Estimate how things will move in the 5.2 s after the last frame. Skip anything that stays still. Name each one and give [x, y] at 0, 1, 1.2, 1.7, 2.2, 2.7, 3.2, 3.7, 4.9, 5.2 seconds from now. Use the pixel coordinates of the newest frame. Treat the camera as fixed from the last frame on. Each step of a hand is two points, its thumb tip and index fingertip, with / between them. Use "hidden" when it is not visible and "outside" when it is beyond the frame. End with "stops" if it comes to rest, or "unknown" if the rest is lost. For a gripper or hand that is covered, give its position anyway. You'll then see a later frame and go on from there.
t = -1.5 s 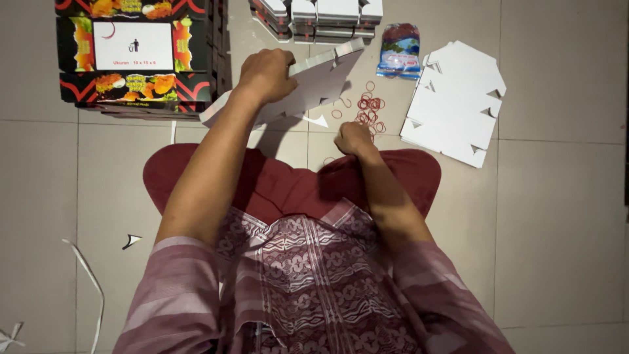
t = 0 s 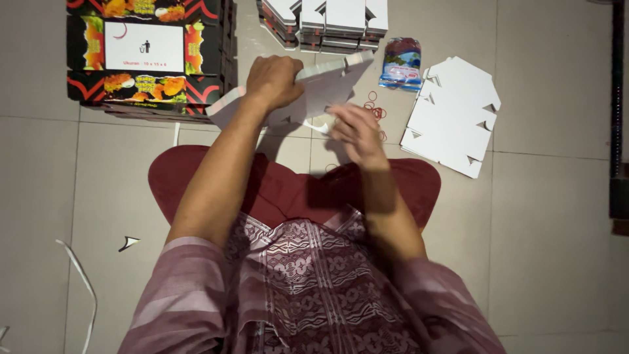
bundle of flat printed chicken boxes: [300, 90] [317, 102] [328, 97] [369, 95] [367, 90] [374, 119] [392, 104] [363, 129] outside outside
red rubber band: hidden hidden [348, 78] [357, 55] [356, 51] hidden hidden hidden hidden hidden
left hand: [300, 87]/[296, 80] [304, 95]/[292, 85] [299, 86]/[292, 79] [292, 66]/[287, 75] [282, 84]/[281, 90] [308, 124]/[305, 121] [277, 115]/[241, 76] [236, 145]/[248, 122] [244, 4]/[242, 3] outside
right hand: [345, 111]/[331, 111] [359, 99]/[361, 79] [374, 105]/[383, 90] [399, 96]/[402, 69] [430, 92]/[399, 86] [440, 76]/[386, 86] [411, 118]/[405, 87] [464, 87]/[420, 71] [417, 30]/[405, 36] [398, 8]/[394, 13]

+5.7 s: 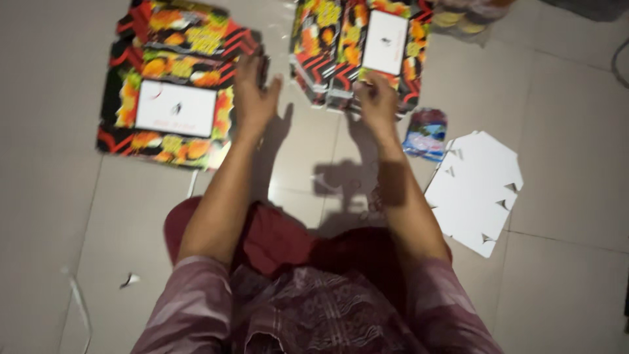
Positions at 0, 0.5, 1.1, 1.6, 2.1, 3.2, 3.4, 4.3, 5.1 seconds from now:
bundle of flat printed chicken boxes: [362, 44] [359, 66] stops
bundle of flat printed chicken boxes: [180, 84] [212, 62] [197, 55] [275, 67] [331, 111] [321, 123] [327, 112] [334, 109] [319, 128]
left hand: [276, 78]/[259, 63] [181, 90]/[156, 88] [177, 86]/[169, 93] [276, 120]/[268, 127] [315, 134]/[313, 135] [270, 153]/[271, 135] [264, 148]/[267, 130] [270, 149]/[274, 126] [298, 139]/[300, 129]
right hand: [357, 85]/[366, 74] [260, 98]/[259, 100] [263, 79]/[262, 86] [361, 100]/[359, 96] [332, 141]/[344, 139] [353, 149]/[344, 146] [362, 142]/[354, 133] [372, 136]/[366, 124] [332, 162]/[332, 148]

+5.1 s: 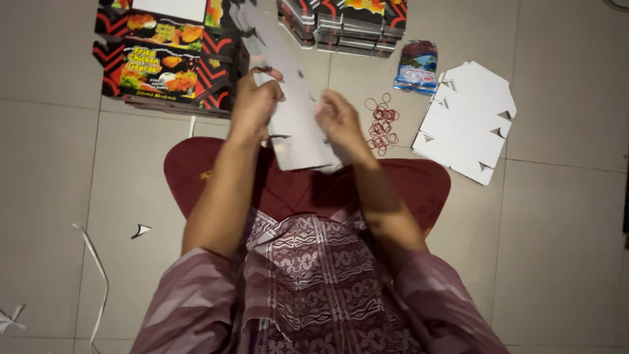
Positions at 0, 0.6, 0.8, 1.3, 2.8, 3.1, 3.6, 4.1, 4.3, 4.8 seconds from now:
bundle of flat printed chicken boxes: [290, 88] [293, 85] [298, 85] [313, 97] [306, 86] [299, 87] [273, 93] [265, 138] stops
single flat chicken box sheet: hidden hidden hidden hidden [332, 91] [339, 86] [330, 57] [302, 52] [302, 45] [311, 37]
left hand: [277, 90]/[279, 77] [292, 94]/[292, 83] [301, 101]/[295, 86] [310, 109]/[312, 94] [317, 102]/[306, 79] [291, 104]/[293, 83] [269, 110]/[268, 79] [252, 91]/[257, 68] [250, 99]/[251, 61] [248, 98]/[248, 61]
right hand: [321, 116]/[321, 98] [311, 102]/[311, 88] [320, 88]/[306, 65] [330, 62]/[323, 55] [336, 105]/[332, 108] [352, 102]/[349, 112] [313, 119]/[312, 111] [349, 42]/outside [355, 46]/[397, 9] [400, 18]/[411, 20]

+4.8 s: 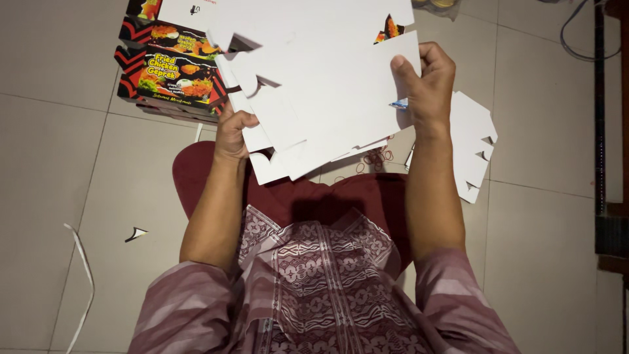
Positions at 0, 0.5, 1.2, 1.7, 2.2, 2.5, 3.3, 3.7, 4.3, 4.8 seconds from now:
bundle of flat printed chicken boxes: [270, 157] [286, 158] [293, 158] [282, 145] [318, 121] [325, 130] [320, 126] [322, 121] stops
single flat chicken box sheet: [316, 69] [330, 63] [338, 61] [332, 77] [410, 128] [462, 186] [454, 208] stops
left hand: [252, 120]/[254, 87] [259, 120]/[262, 83] [261, 123]/[269, 93] [281, 113]/[286, 96] [311, 128]/[315, 110] [318, 130]/[325, 115] [315, 129]/[312, 115] [324, 122]/[314, 106] [325, 124]/[317, 110] [325, 123]/[321, 108]
right hand: [394, 56]/[404, 59] [410, 57]/[413, 57] [414, 67]/[416, 64] [384, 105]/[382, 99] [447, 164]/[447, 156] [465, 228]/[466, 226] [339, 139]/[340, 128] [319, 136]/[320, 122] [325, 136]/[320, 129] [325, 140]/[319, 129]

